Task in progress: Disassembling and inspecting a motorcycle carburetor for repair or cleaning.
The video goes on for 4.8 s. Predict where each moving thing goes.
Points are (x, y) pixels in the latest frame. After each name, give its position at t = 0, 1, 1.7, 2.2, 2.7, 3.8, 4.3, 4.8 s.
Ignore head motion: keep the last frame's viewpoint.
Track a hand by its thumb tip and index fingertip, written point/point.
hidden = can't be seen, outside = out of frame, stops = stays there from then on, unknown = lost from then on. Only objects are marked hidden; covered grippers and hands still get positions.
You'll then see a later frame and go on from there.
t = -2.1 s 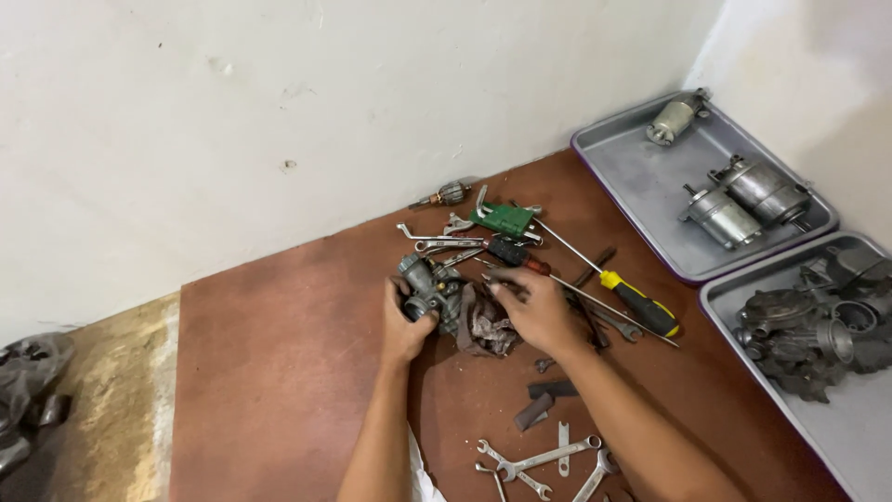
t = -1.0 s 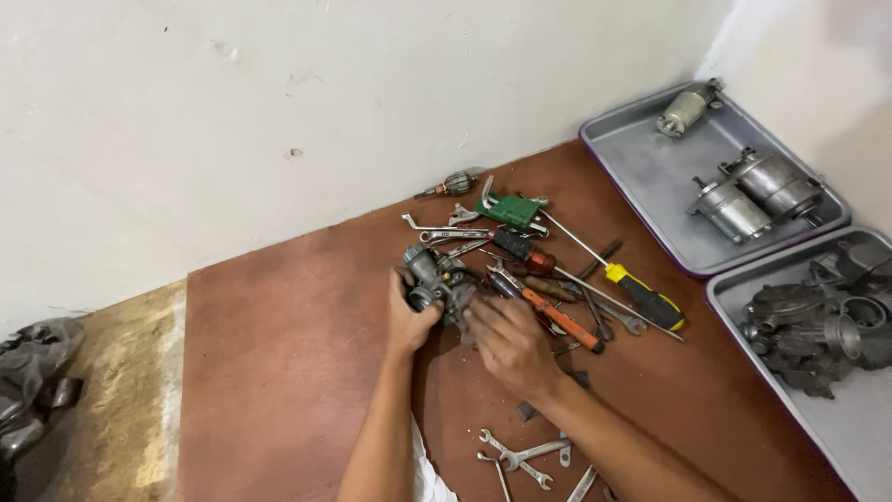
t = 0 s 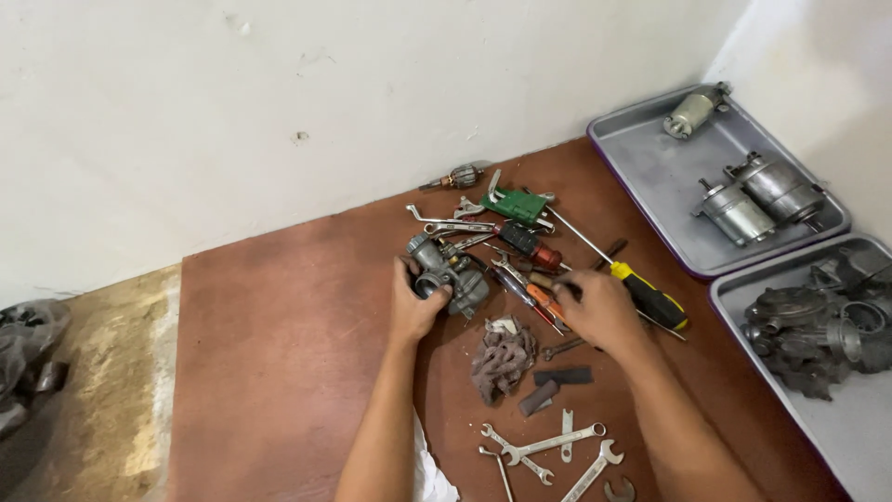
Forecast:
orange-handled tool: (545, 300) (497, 297) (491, 308) (495, 311) (486, 323) (498, 338) (491, 333) (487, 326)
right hand: (560, 293)/(561, 287) (501, 303)/(492, 290) (498, 309)/(483, 303) (494, 320)/(487, 303) (487, 330)/(482, 314) stops

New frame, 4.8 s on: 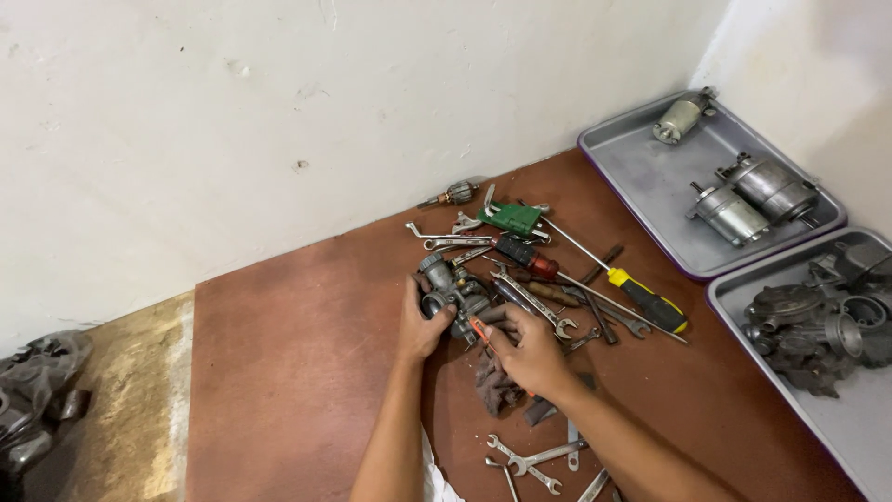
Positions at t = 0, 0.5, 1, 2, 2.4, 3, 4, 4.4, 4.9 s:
orange-handled tool: (485, 336) (496, 319) (492, 321) (502, 315) (501, 314) (505, 318) (506, 326) (495, 338) (497, 339)
left hand: (454, 306)/(429, 288) (451, 304)/(427, 290) (429, 294)/(432, 293) (446, 298)/(431, 293) (449, 299)/(430, 292) (408, 289)/(422, 288) (455, 305)/(421, 268) (447, 310)/(422, 271) (446, 308)/(421, 272)
right hand: (490, 337)/(482, 324) (504, 325)/(494, 313) (492, 326)/(484, 313) (504, 322)/(498, 312) (505, 321)/(496, 309) (508, 316)/(502, 305) (492, 336)/(496, 312) (493, 341)/(492, 327) (488, 336)/(490, 334)

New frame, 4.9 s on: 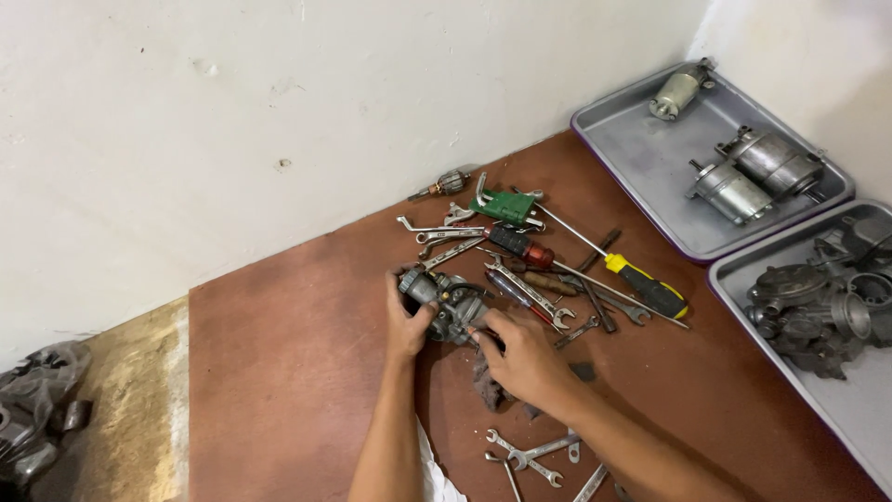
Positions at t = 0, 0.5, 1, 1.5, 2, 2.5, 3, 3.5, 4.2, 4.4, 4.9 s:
right hand: (476, 331)/(478, 329) (466, 332)/(475, 329) (456, 327)/(477, 331) (475, 328)/(484, 331) (475, 329)/(483, 327) (476, 329)/(484, 328) (472, 331)/(480, 331) (462, 329)/(481, 328) (463, 349)/(479, 343) (475, 337)/(486, 330) (474, 348)/(488, 338)

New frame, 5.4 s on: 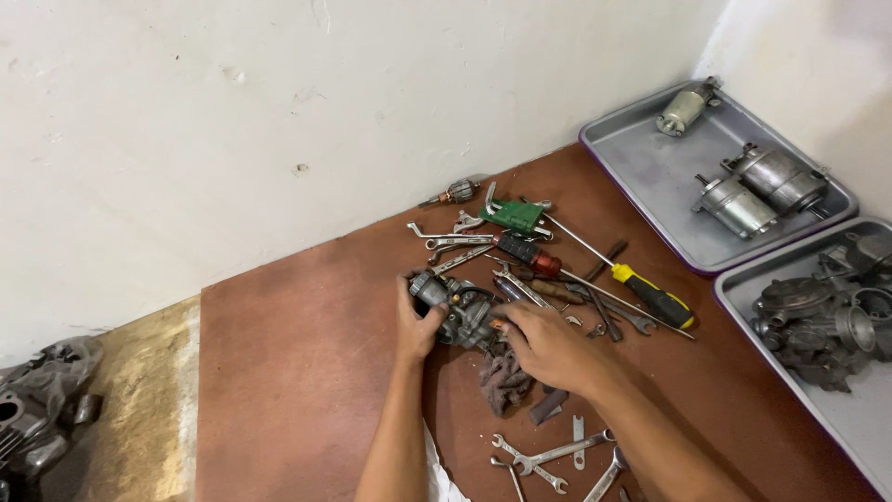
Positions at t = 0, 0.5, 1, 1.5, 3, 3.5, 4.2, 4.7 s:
orange-handled tool: (502, 328) (493, 337) (507, 317) (547, 325) (622, 357) stops
small folded gray sandpaper piece: (548, 406) (548, 406) (548, 406) (548, 406) (491, 329) (480, 320) (495, 305) (489, 319)
right hand: (507, 328)/(494, 321) (491, 338)/(493, 335) (508, 322)/(506, 320) (547, 338)/(550, 329) (500, 337)/(494, 325) (484, 327)/(477, 320) (497, 310)/(492, 308) (496, 325)/(486, 326)

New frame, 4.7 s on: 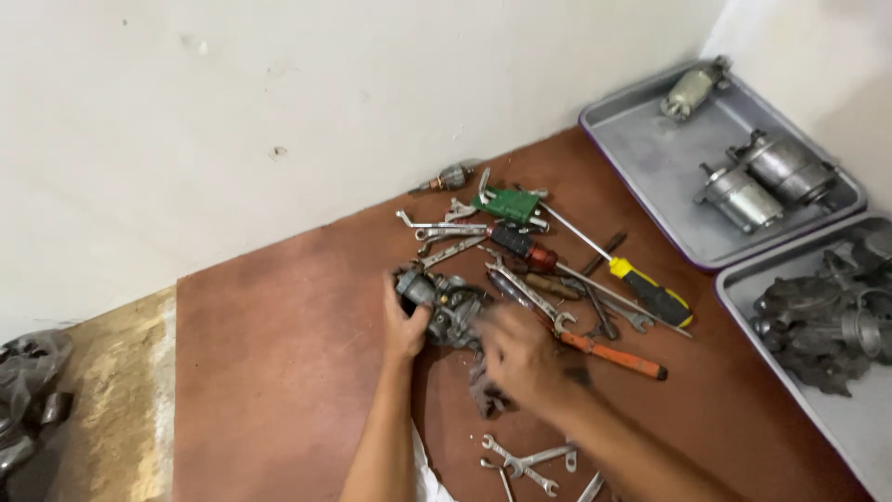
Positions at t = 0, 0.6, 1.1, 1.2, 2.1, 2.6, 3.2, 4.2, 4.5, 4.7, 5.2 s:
small folded gray sandpaper piece: (477, 329) (485, 308) (484, 321) (473, 331) (468, 343) (490, 318) (475, 335) (479, 322) (481, 323) (480, 324) (471, 332)
right hand: (484, 325)/(475, 327) (492, 314)/(480, 315) (497, 314)/(482, 320) (487, 324)/(471, 326) (481, 336)/(466, 337) (493, 327)/(487, 310) (478, 328)/(473, 326) (483, 311)/(477, 314) (483, 314)/(477, 317) (481, 318)/(480, 319) (475, 325)/(470, 327)

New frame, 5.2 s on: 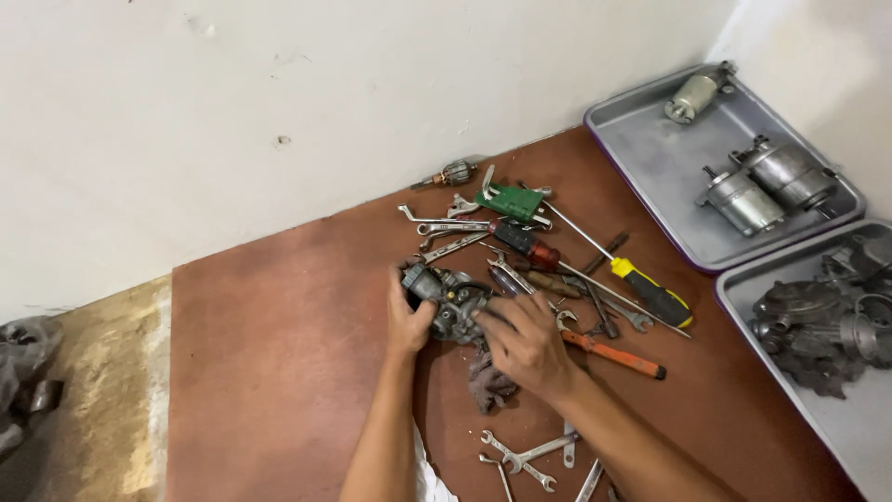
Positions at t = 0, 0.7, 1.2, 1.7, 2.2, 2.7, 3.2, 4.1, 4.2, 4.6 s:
small folded gray sandpaper piece: (479, 322) (488, 315) (503, 360) (511, 357) (534, 355) (559, 411) stops
left hand: (440, 303)/(423, 263) (439, 304)/(423, 264) (430, 304)/(416, 261) (430, 303)/(418, 259) (436, 302)/(420, 260) (437, 297)/(422, 260) (427, 269)/(412, 247) (389, 288)/(429, 260) (388, 286)/(430, 261) (372, 284)/(433, 266)
right hand: (483, 316)/(478, 318) (489, 308)/(483, 308) (494, 354)/(483, 360) (506, 357)/(487, 298) (528, 363)/(503, 339) (499, 345)/(500, 322) (493, 352)/(502, 302) (477, 349)/(480, 301) (478, 348)/(480, 301) (475, 347)/(473, 307)

